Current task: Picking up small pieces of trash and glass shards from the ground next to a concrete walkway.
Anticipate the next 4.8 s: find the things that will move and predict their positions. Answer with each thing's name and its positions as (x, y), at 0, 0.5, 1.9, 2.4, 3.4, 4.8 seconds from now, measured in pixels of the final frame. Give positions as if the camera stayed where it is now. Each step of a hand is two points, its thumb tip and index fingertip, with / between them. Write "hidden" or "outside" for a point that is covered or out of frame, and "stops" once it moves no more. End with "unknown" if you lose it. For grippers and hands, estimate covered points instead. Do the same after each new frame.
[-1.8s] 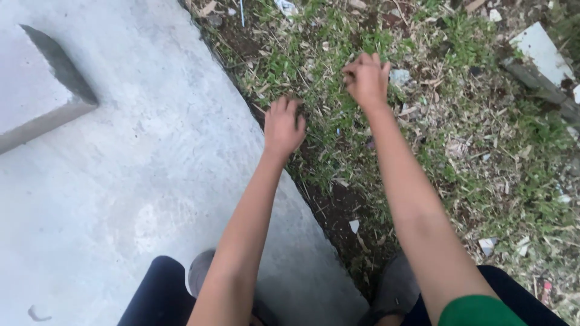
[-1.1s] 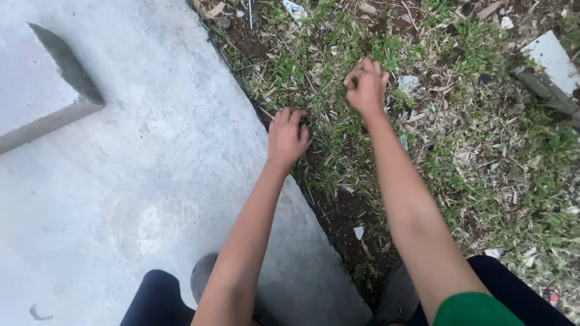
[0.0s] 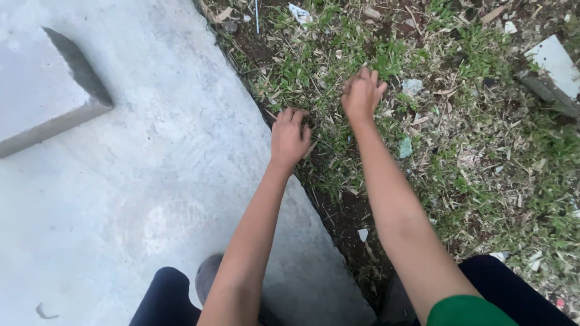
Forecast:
small dark clump of weeds and debris: hidden hidden hidden hidden (239, 60) (224, 29)
left hand: (306, 128)/(306, 113) (301, 125)/(302, 110) (199, 32)/(197, 16) (206, 22)/(204, 12) (221, 88)/(212, 84) (224, 96)/(216, 91)
right hand: (351, 89)/(350, 85) (450, 70)/(508, 41) (341, 56)/(336, 55) (316, 42)/(323, 37) (239, 68)/(232, 51) (225, 36)/(216, 21)

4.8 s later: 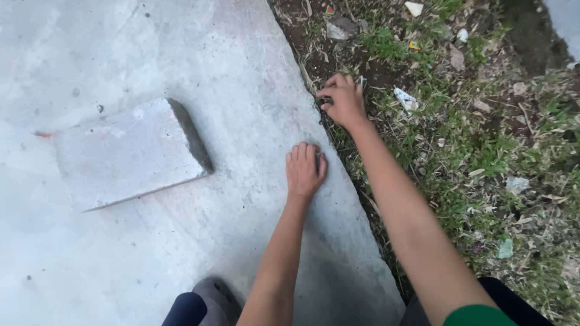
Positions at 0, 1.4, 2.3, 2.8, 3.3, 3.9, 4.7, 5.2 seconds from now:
small dark clump of weeds and debris: (325, 101) (321, 108) (328, 131) (327, 129) hidden hidden hidden hidden
left hand: (323, 156)/(317, 152) (322, 162)/(317, 159) (325, 172)/(320, 169) (323, 168)/(318, 165) (325, 167)/(320, 165) (325, 169)/(320, 167) (322, 168)/(317, 165) (322, 166)/(316, 164)
right hand: (325, 106)/(320, 95) (328, 105)/(323, 103) (333, 132)/(325, 121) (338, 127)/(335, 123) (395, 100)/(410, 82) (344, 146)/(340, 141) (368, 136)/(365, 122) (350, 157)/(345, 154)

